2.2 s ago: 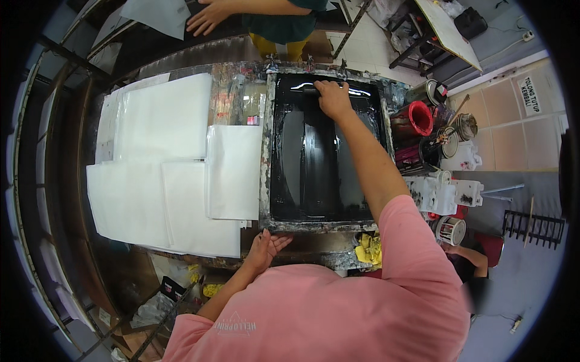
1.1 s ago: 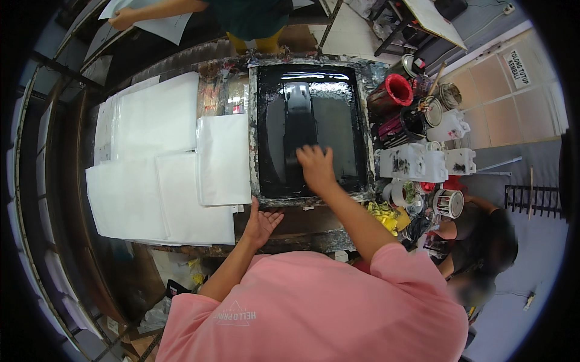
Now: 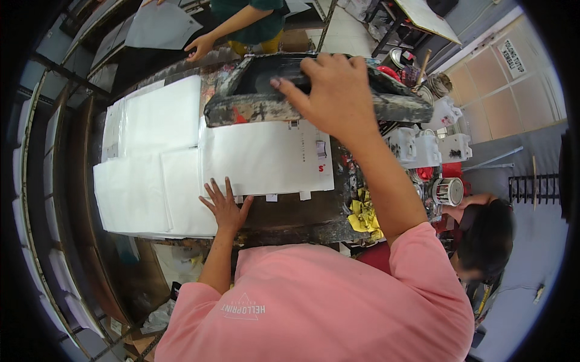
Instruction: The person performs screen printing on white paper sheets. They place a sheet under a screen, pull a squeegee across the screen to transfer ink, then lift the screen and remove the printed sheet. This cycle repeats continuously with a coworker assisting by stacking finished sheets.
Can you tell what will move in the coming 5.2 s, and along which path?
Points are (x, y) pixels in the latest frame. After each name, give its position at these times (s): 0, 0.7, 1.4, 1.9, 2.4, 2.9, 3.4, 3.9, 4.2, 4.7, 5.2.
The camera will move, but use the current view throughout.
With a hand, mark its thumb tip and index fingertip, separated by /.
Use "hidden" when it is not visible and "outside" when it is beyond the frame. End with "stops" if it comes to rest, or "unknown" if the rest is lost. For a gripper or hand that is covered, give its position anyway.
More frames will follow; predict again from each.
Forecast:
ink-stained screen printing frame: (313, 89) (319, 91) (302, 89) (310, 114) (305, 125) (307, 125) (317, 97) (309, 86) (316, 89) (312, 88) (307, 86)
black squeegee: (306, 80) (305, 79) (302, 72) (308, 135) (305, 161) (305, 133) (308, 101) (297, 70) (303, 80) (301, 75) (300, 75)
white sheet: (266, 157) (252, 150) (173, 93) (173, 93) (173, 93) (173, 93) hidden hidden hidden hidden hidden
white sheet: hidden hidden (249, 168) (249, 168) (249, 168) (249, 168) (249, 168) (249, 168) (262, 157) (191, 29) (191, 29)
left hand: (251, 194)/(224, 175) (197, 165)/(172, 151) (293, 189)/(291, 172) (217, 183)/(250, 162) (239, 186)/(261, 195) (237, 189)/(261, 194) (243, 177)/(233, 155) (251, 195)/(220, 178) (218, 164)/(194, 150) (293, 190)/(291, 173) (299, 190)/(294, 170)
right hand: (278, 85)/(310, 73) (274, 84)/(304, 70) (278, 77)/(309, 60) (296, 142)/(306, 118) (305, 164)/(297, 152) (304, 142)/(298, 130) (278, 105)/(306, 90) (276, 73)/(307, 61) (272, 84)/(304, 70) (276, 81)/(308, 67) (277, 79)/(309, 69)

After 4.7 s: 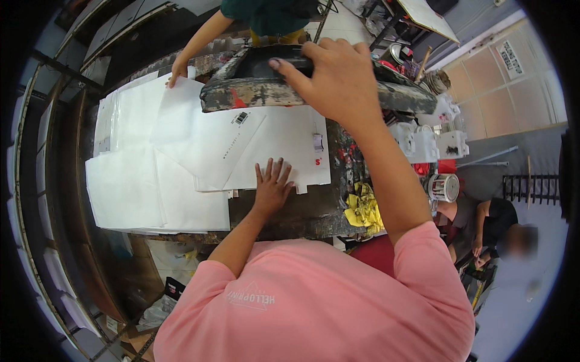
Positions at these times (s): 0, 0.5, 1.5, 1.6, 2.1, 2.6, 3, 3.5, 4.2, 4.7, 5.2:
ink-stained screen printing frame: (313, 80) (308, 77) (302, 117) (302, 117) (313, 101) (308, 72) (312, 77) (314, 79) (309, 97) (302, 118) (302, 118)
black squeegee: (304, 65) (302, 66) (293, 99) (293, 96) (308, 129) (301, 49) (301, 58) (301, 61) (303, 119) (303, 171) (298, 108)
white sheet: (270, 149) (270, 149) (270, 149) (270, 149) (270, 149) (270, 149) (256, 140) (193, 39) stops
left hand: (289, 184)/(287, 166) (295, 183)/(290, 164) (234, 181)/(257, 191) (232, 182)/(257, 190) (192, 175)/(237, 157) (243, 196)/(215, 178) (223, 162)/(199, 147) (278, 182)/(278, 164) (221, 180)/(241, 153) (229, 180)/(257, 188) (231, 183)/(254, 190)
right hand: (278, 71)/(310, 57) (278, 69)/(311, 60) (293, 108)/(287, 100) (294, 103)/(288, 96) (284, 137)/(308, 117) (281, 50)/(307, 39) (274, 61)/(307, 51) (274, 64)/(307, 52) (282, 127)/(305, 103) (303, 179)/(295, 167) (298, 119)/(291, 109)

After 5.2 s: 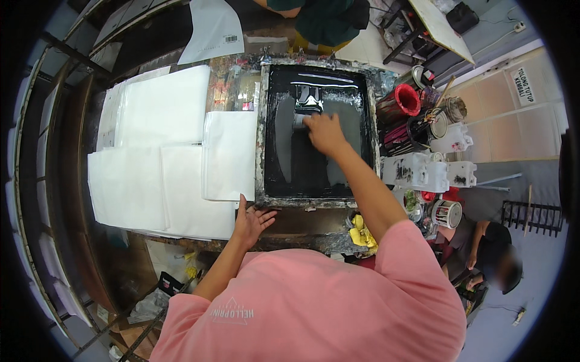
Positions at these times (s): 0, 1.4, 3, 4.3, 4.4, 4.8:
ink-stained screen printing frame: (317, 132) (347, 113) (352, 95) (335, 48) (337, 45) (354, 63)
black squeegee: (314, 123) (328, 85) (354, 54) hidden hidden hidden
white sheet: (230, 156) (272, 160) (170, 89) stops
left hand: (240, 194)/(262, 201) (225, 172)/(206, 154) (305, 207)/(298, 193) (306, 200)/(307, 188) (306, 203)/(306, 190) (316, 144)/(321, 145)
right hand: (313, 134)/(307, 124) (311, 93)/(342, 82) (329, 56)/(351, 62) (362, 1)/outside outside (354, 28)/(352, 13)

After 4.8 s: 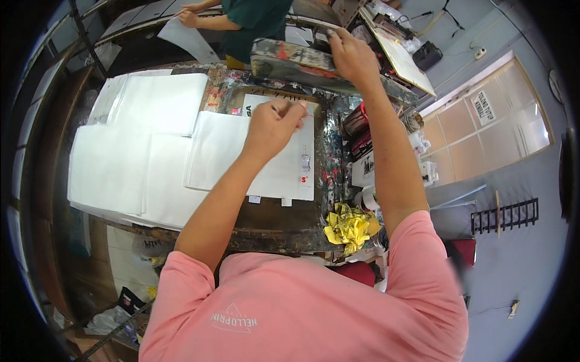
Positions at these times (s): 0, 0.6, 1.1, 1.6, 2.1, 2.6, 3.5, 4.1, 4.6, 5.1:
ink-stained screen printing frame: (331, 68) (327, 65) (342, 80) (342, 123) (312, 127) (309, 128) (308, 126) (307, 126) (305, 128) (302, 128)
left hand: (303, 114)/(305, 120) (294, 88)/(327, 82) (333, 81)/(322, 51) (298, 135)/(305, 108) (292, 177)/(297, 155) (296, 179)/(296, 160) (291, 173)/(296, 159) (294, 178)/(296, 160) (295, 179)/(297, 162) (293, 178)/(298, 166)
right hand: (333, 41)/(333, 33) (334, 31)/(336, 32) (317, 50)/(330, 49) (313, 135)/(324, 112) (314, 190)/(301, 183) (308, 191)/(301, 183) (308, 189)/(302, 181) (305, 190)/(295, 186) (304, 193)/(295, 190) (305, 195)/(296, 192)

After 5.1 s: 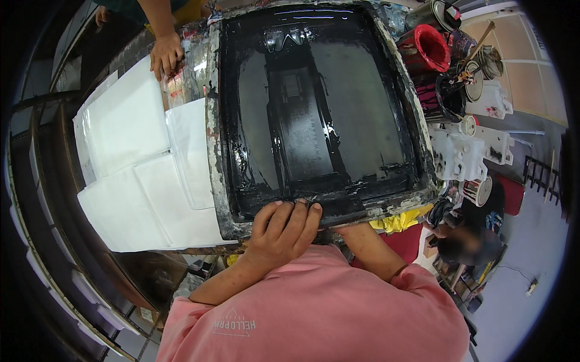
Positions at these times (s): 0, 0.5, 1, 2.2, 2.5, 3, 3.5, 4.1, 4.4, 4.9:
ink-stained screen printing frame: (315, 116) (322, 119) (340, 120) (330, 114) (331, 117) (340, 118) (341, 75) (311, 111) (311, 106) (309, 102)
black squeegee: (330, 209) (330, 209) (330, 209) (330, 209) (330, 209) (330, 209) (329, 183) (328, 164) (322, 179) (303, 117)
left hand: (310, 220)/(315, 204) (313, 219)/(315, 200) (307, 206)/(313, 187) (315, 219)/(317, 199) (313, 217)/(316, 197) (304, 208)/(314, 187) (325, 186)/(358, 144) (224, 212)/(265, 192) (230, 198)/(262, 191) (233, 196)/(270, 193)
right hand: (339, 183)/(326, 183) (340, 199)/(327, 196) (383, 220)/(396, 207) (351, 176)/(335, 173) (340, 178)/(327, 167) (390, 233)/(404, 216) (294, 179)/(321, 141) (337, 178)/(326, 159) (318, 191)/(312, 182) (305, 122)/(295, 107)

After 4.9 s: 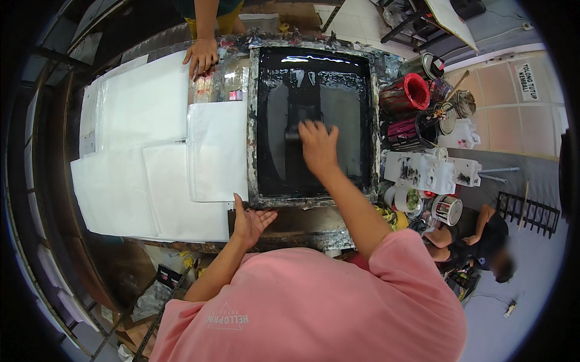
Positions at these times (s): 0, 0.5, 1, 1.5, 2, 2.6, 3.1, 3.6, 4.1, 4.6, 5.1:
ink-stained screen printing frame: (314, 122) (323, 132) (347, 114) (351, 94) (357, 105) (353, 91) (355, 99) (338, 107) (348, 109) (321, 124) (316, 124)
black squeegee: (306, 134) (322, 188) (358, 107) (371, 75) (352, 97) (360, 76) (367, 100) (354, 112) (357, 117) (323, 169) (311, 58)
white sheet: (218, 151) (218, 151) (218, 151) (265, 142) (82, 60) stops
left hand: (233, 192)/(263, 199) (226, 202)/(261, 199) (251, 197)/(221, 173) (242, 183)/(216, 167) (239, 190)/(235, 179) (300, 201)/(303, 184) outside outside outside (217, 202)/(255, 196) (230, 204)/(259, 204)
right hand: (308, 138)/(302, 124) (325, 192)/(318, 177) (327, 112)/(369, 103) (336, 78)/(376, 68) (327, 102)/(362, 82) (334, 85)/(370, 66) (337, 100)/(370, 93) (330, 117)/(360, 107) (332, 121)/(364, 116) (328, 179)/(321, 156) (313, 65)/(304, 58)

